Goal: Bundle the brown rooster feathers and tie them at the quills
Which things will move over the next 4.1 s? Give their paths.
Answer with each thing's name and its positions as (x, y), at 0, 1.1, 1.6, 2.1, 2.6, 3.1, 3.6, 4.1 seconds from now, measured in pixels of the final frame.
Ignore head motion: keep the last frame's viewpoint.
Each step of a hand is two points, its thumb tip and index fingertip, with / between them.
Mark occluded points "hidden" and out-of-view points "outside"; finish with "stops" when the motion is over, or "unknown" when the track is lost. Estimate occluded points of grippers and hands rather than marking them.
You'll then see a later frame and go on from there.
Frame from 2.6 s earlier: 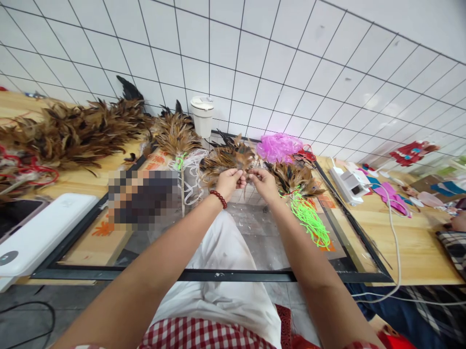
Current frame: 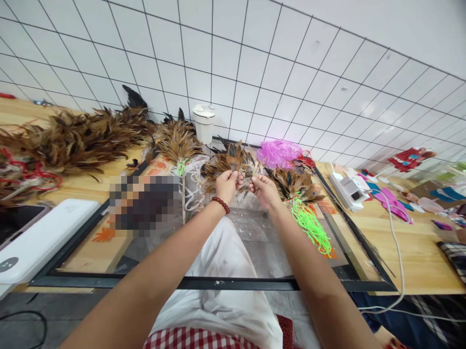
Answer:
bunch of brown rooster feathers: (234, 163) (242, 170) (242, 170) (244, 169) (250, 172) stops
left hand: (237, 172)/(240, 175) (249, 179)/(248, 183) (249, 179)/(248, 182) (246, 179)/(246, 183) (255, 188)/(253, 193) (255, 188)/(253, 193) (254, 188)/(254, 190) (253, 189)/(252, 189)

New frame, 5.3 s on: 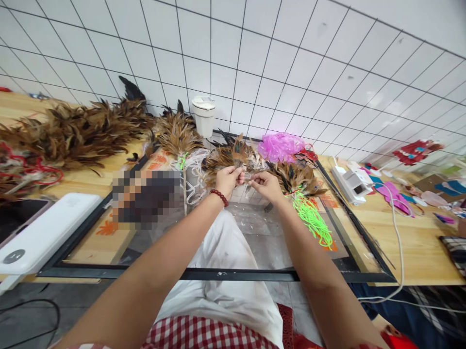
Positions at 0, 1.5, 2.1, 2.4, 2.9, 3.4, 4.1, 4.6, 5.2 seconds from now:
bunch of brown rooster feathers: (238, 157) (235, 156) (244, 165) (236, 157) (234, 157) (243, 164) (245, 164) (234, 157) (241, 162)
left hand: (244, 168)/(244, 171) (244, 165)/(244, 168) (251, 182)/(249, 186) (243, 168)/(243, 172) (242, 166)/(243, 169) (250, 173)/(249, 176) (249, 177)/(250, 179) (241, 165)/(244, 167) (245, 175)/(247, 178)
right hand: (250, 183)/(250, 180) (243, 194)/(243, 190) (251, 180)/(250, 180) (255, 181)/(248, 177) (258, 169)/(260, 173) (249, 174)/(252, 179) (250, 174)/(254, 177) (258, 176)/(254, 175) (251, 178)/(249, 178)

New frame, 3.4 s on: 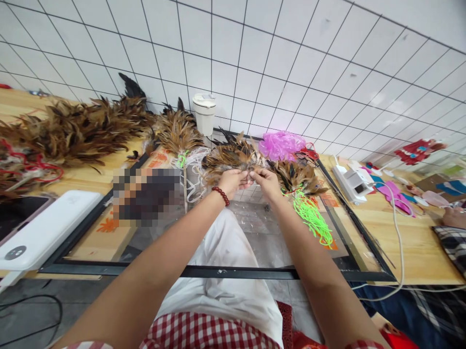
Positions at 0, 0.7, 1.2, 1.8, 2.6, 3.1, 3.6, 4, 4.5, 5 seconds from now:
bunch of brown rooster feathers: (243, 162) (245, 163) (235, 156) (241, 160) (232, 154) (243, 160) (236, 158) stops
left hand: (251, 172)/(249, 175) (250, 176)/(250, 178) (242, 163)/(244, 166) (245, 173)/(248, 177) (237, 164)/(240, 167) (248, 172)/(250, 174) (243, 168)/(245, 170) stops
right hand: (250, 172)/(253, 177) (251, 172)/(254, 176) (259, 174)/(255, 173) (252, 177)/(250, 176) (250, 182)/(249, 184) (252, 171)/(253, 171) (267, 174)/(259, 169) (274, 175)/(266, 166) (255, 183)/(247, 180) (262, 166)/(263, 160)

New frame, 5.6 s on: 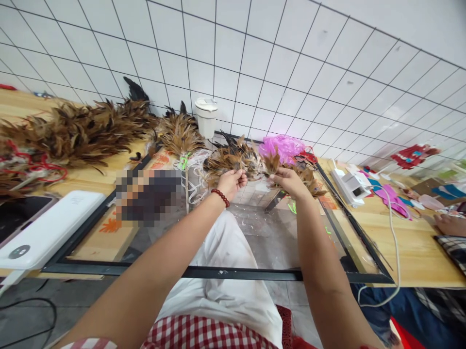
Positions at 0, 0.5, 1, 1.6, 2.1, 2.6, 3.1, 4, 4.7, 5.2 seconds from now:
bunch of brown rooster feathers: (236, 162) (236, 162) (236, 161) (237, 163) (243, 164) (244, 166) (245, 165) (236, 157) (238, 161) (242, 164)
small brown feather tuft: (272, 163) (316, 156) (311, 179) hidden hidden hidden hidden hidden hidden hidden
left hand: (242, 172)/(244, 172) (242, 172)/(244, 172) (243, 172)/(244, 173) (243, 172)/(245, 173) (253, 177)/(252, 179) (253, 177)/(252, 180) (251, 178)/(251, 181) (242, 168)/(242, 172) (245, 174)/(244, 178) (249, 178)/(249, 182)
right hand: (269, 178)/(266, 177) (315, 168)/(318, 166) (312, 171)/(311, 171) (265, 181)/(264, 184) (263, 174)/(266, 177) (250, 175)/(254, 177) (257, 170)/(262, 173) (255, 181)/(252, 182) (255, 177)/(255, 179) (252, 178)/(252, 178)

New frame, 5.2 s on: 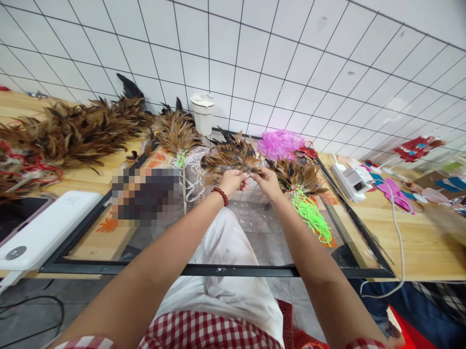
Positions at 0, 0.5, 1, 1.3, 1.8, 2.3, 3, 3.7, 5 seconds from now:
bunch of brown rooster feathers: (240, 161) (245, 162) (246, 163) (249, 164) (251, 164) (229, 153) (236, 156) (231, 154) (228, 154)
left hand: (247, 175)/(248, 179) (250, 178)/(249, 181) (251, 177)/(251, 182) (254, 178)/(254, 182) (257, 180)/(257, 184) (237, 162)/(239, 165) (243, 166)/(244, 169) (238, 163)/(240, 167) (236, 162)/(237, 166)
right hand: (250, 174)/(251, 174) (250, 175)/(250, 175) (251, 175)/(252, 177) (251, 175)/(252, 181) (250, 173)/(257, 180) (259, 181)/(248, 179) (251, 168)/(253, 174) (248, 182)/(242, 169) (255, 180)/(253, 182)

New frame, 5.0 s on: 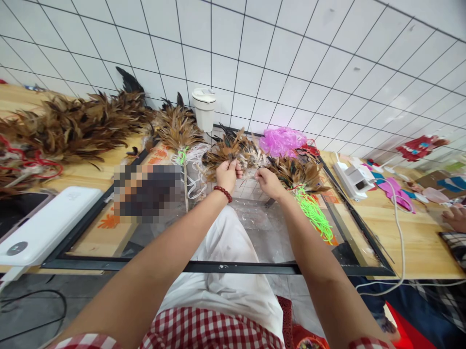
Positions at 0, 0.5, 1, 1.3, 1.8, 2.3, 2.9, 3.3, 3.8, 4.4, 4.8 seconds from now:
bunch of brown rooster feathers: (230, 151) (242, 157) (246, 159) (232, 150) (233, 152) (242, 157) (241, 157) (240, 157) (242, 157) (246, 159) (241, 159)
left hand: (238, 159)/(239, 164) (251, 167)/(251, 170) (253, 171)/(252, 174) (239, 158)/(241, 163) (236, 162)/(240, 164) (247, 169)/(249, 172) (249, 170)/(248, 174) (247, 170)/(247, 173) (247, 169)/(246, 173) (253, 173)/(251, 178) (249, 169)/(250, 173)
right hand: (257, 178)/(255, 180) (254, 170)/(257, 170) (253, 170)/(254, 170) (249, 174)/(251, 174) (257, 173)/(257, 175) (252, 174)/(253, 172) (256, 165)/(256, 171) (255, 166)/(257, 173) (252, 169)/(256, 175) (253, 167)/(254, 172) (253, 176)/(242, 164)

